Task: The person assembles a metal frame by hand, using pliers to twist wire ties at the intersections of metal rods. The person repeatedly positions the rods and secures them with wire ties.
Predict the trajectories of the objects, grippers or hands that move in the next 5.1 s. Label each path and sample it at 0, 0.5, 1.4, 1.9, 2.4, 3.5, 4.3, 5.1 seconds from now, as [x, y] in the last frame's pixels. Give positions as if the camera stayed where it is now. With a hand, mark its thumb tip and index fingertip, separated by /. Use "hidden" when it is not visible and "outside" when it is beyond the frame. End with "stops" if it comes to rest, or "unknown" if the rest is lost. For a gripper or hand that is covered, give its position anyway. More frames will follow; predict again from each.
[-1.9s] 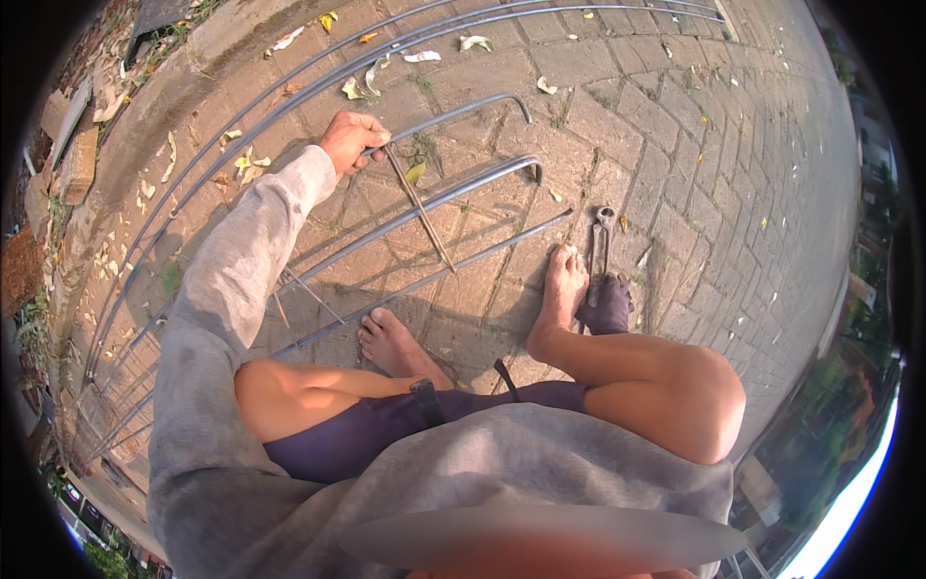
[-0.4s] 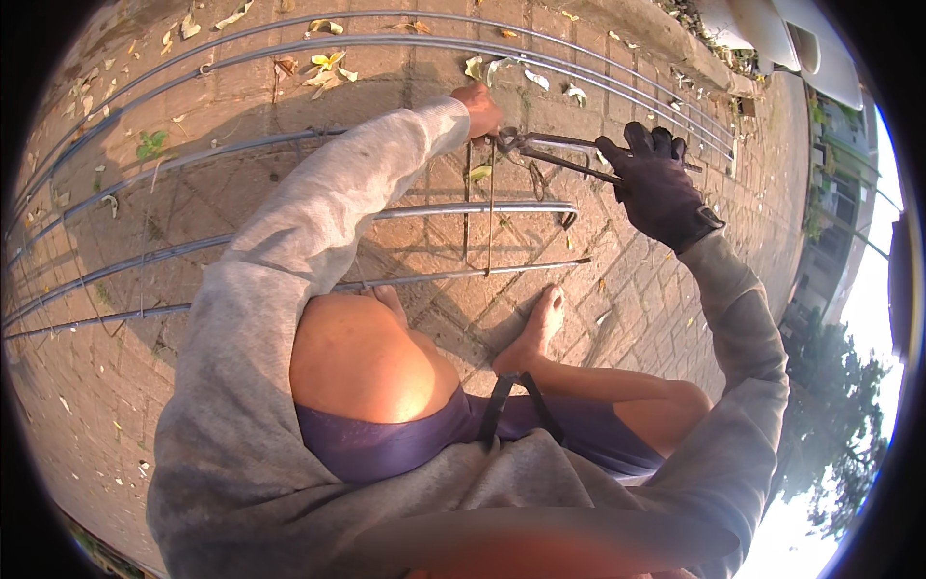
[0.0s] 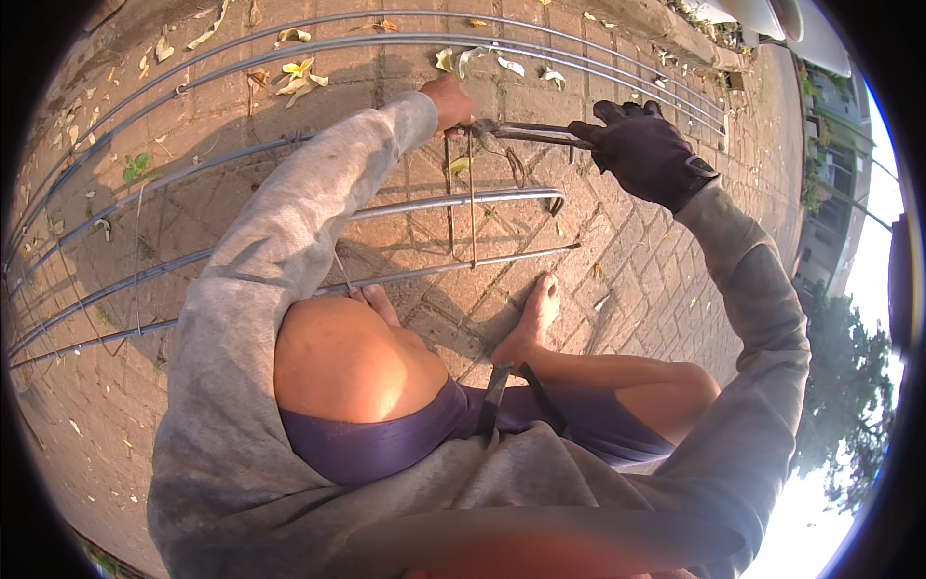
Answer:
long steel pliers: [532, 133] [543, 145] [549, 138] [522, 185] [539, 164] [542, 148] [537, 93] [524, 93]
long rebar frame with hooked rods: [239, 243] [243, 241] [253, 242] [247, 243] [257, 232] [240, 240] [260, 246] [286, 236]
left hand: [469, 119]/[456, 128] [465, 120]/[457, 127] [478, 113]/[465, 122] [467, 117]/[467, 112] [446, 117]/[451, 115] [465, 116]/[457, 123] [466, 159]/[461, 127] [433, 151]/[421, 141]
right hand: [610, 146]/[583, 126] [591, 167]/[597, 180] [621, 175]/[628, 175] [566, 243]/[571, 269] [602, 242]/[602, 208] [611, 186]/[616, 191] [617, 58]/[617, 49] [590, 41]/[597, 38]

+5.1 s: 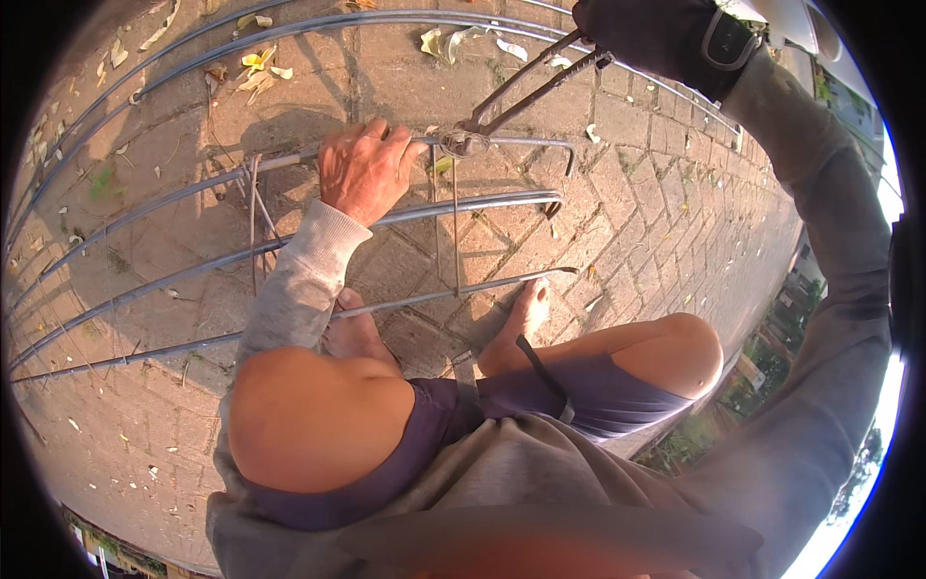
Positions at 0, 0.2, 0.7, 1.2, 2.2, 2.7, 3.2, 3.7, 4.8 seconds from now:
long steel pliers: [524, 90] [526, 93] [523, 90] [513, 76] [551, 132] [543, 145] [556, 156] [551, 142] [552, 168]
long rebar frame with hooked rods: [253, 252] [253, 251] [250, 250] [256, 247] [263, 231] [267, 223] [267, 219] [266, 220] [252, 220]
right hand: [612, 33]/[621, 31] [609, 39]/[625, 35] [600, 40]/[606, 26] [572, 13]/[588, 4] [660, 149]/[632, 95] [650, 151]/[663, 133] [644, 213]/[655, 181] [646, 162]/[664, 133] [644, 212]/[652, 204]

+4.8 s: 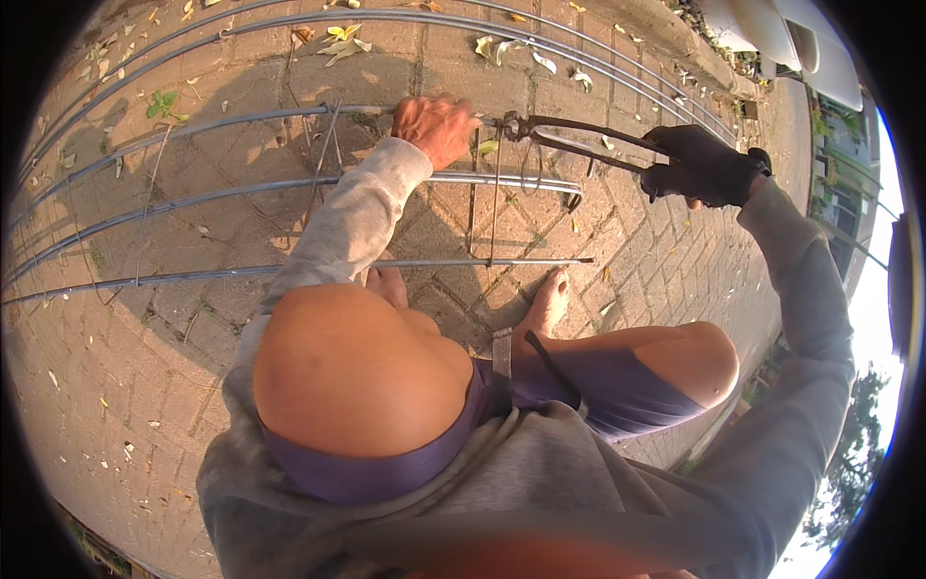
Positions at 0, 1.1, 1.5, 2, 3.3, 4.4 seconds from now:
long steel pliers: [582, 142] [530, 85] [540, 63] [632, 232] [452, 347] [452, 347]
long rebar frame with hooked rods: [297, 182] [280, 175] [280, 175] [248, 190] [214, 175] [284, 162]
rectangular steel stirrup: [330, 162] [321, 155] [364, 158] stops
left hand: [472, 125]/[450, 121] [287, 205]/[275, 192] [163, 220]/[154, 216] [270, 207]/[270, 171] [348, 238]/[337, 200] [350, 229]/[333, 217]
right hand: [657, 175]/[663, 173] [560, 97]/[561, 90] [572, 87]/[576, 87] [646, 294]/[634, 293] [347, 171]/[362, 178] [589, 211]/[566, 210]

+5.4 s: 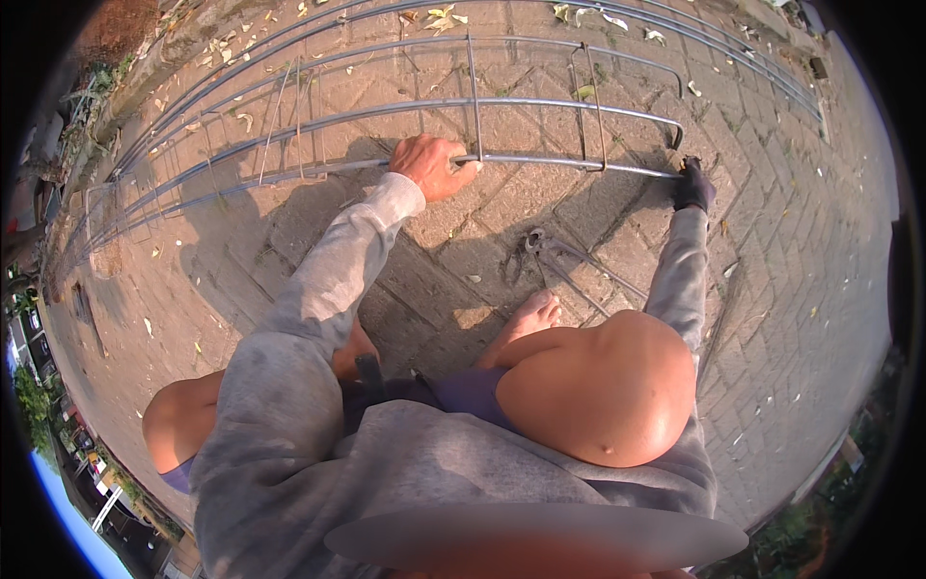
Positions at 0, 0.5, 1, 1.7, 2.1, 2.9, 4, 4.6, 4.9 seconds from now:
thin tie wire: [517, 263] [517, 263] [524, 250] [566, 226] [560, 195] [566, 212] [508, 159] [507, 167] [513, 190]
left hand: [472, 170]/[456, 159] [475, 165]/[457, 153] [459, 164]/[457, 152] [554, 183]/[561, 172] [544, 152]/[545, 154] [537, 161]/[539, 164] [490, 124]/[488, 127] [490, 143]/[483, 125] [487, 159]/[470, 136]
right hand: [690, 156]/[682, 171] [578, 233]/[587, 207] [520, 267]/[526, 257] [589, 202]/[546, 200] [596, 187]/[577, 172] [618, 200]/[594, 210] [522, 195]/[523, 167] [523, 215]/[520, 191] [534, 230]/[529, 218]

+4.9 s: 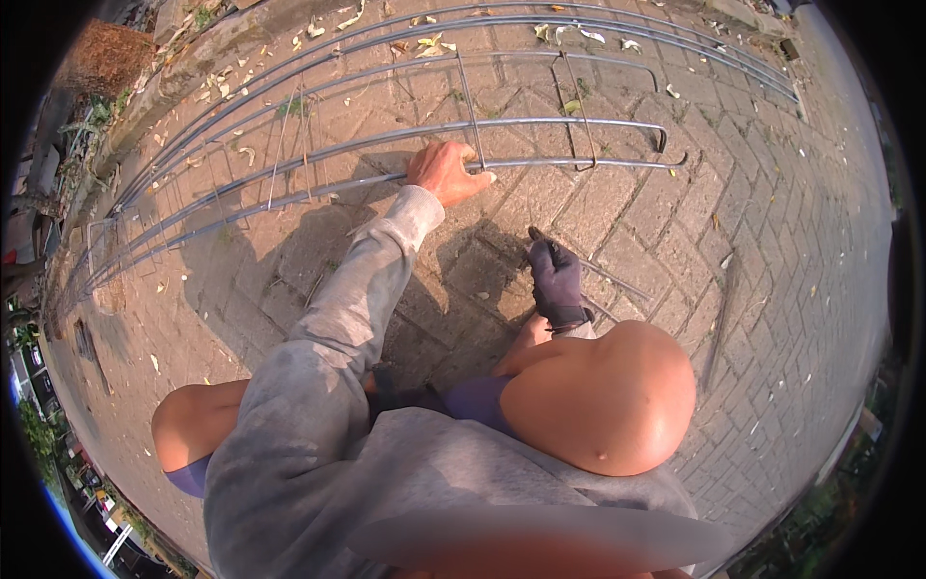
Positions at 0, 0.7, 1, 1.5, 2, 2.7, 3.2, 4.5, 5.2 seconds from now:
thin tie wire: [512, 207] [484, 175] [479, 171] [479, 163] [477, 179] [474, 178] [464, 181] [472, 170] [471, 172]
left hand: [485, 179]/[467, 159] [477, 174]/[468, 169] [473, 158]/[465, 146] [482, 147]/[478, 144] [475, 197]/[477, 192] [452, 201]/[463, 189] [447, 187]/[453, 175] [471, 157]/[467, 157] [463, 166]/[457, 153]
right hand: [536, 243]/[530, 233] [490, 190]/[488, 195] [487, 185]/[480, 189] [484, 176]/[475, 187] [481, 179]/[471, 183] [481, 178]/[473, 182] [472, 187]/[470, 190] stops

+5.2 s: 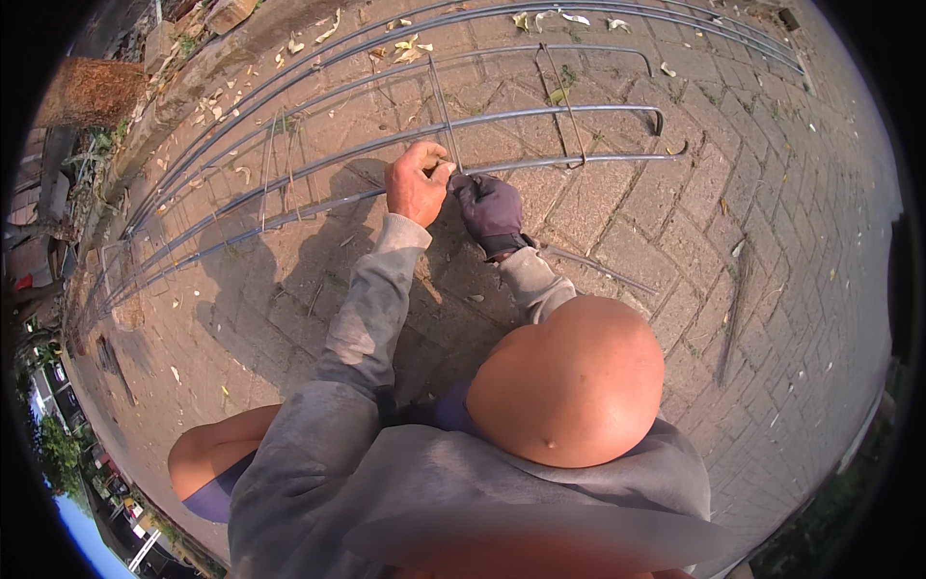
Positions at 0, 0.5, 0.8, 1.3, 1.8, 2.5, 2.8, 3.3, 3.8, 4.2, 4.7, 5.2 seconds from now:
long steel pliers: [564, 268] [564, 268] [564, 268] [564, 268] [564, 268] [564, 268] [564, 268] [564, 268] [564, 268] [564, 268] [577, 276] [606, 282]
long rebar frame with hooked rods: [344, 156] [344, 156] [344, 156] [344, 156] [344, 156] [344, 156] [344, 156] [363, 152] [365, 152] [353, 157] [323, 162] [323, 165]
thin tie wire: [457, 174] [456, 176] [461, 175] [480, 187] [464, 168] [465, 159] [458, 163] [446, 175] [445, 178] [447, 177] [431, 175] [433, 176]
left hand: [448, 169]/[441, 156] [449, 166]/[454, 151] [463, 169]/[466, 161] [467, 175]/[468, 162] [465, 171]/[463, 165] [466, 138]/[456, 152] [459, 139]/[448, 155] [437, 173]/[426, 171] [435, 180]/[420, 180] [436, 182]/[416, 183] [421, 177]/[405, 180] [426, 180]/[408, 180]
right hand: [456, 185]/[463, 189] [460, 183]/[463, 185] [462, 182]/[470, 187] [484, 213]/[487, 215] [475, 173]/[484, 174] [568, 208]/[573, 203] [650, 203]/[649, 202] [687, 133]/[673, 139] [669, 130]/[668, 150] [615, 290]/[632, 243] [585, 310]/[603, 273] [597, 320]/[591, 326]

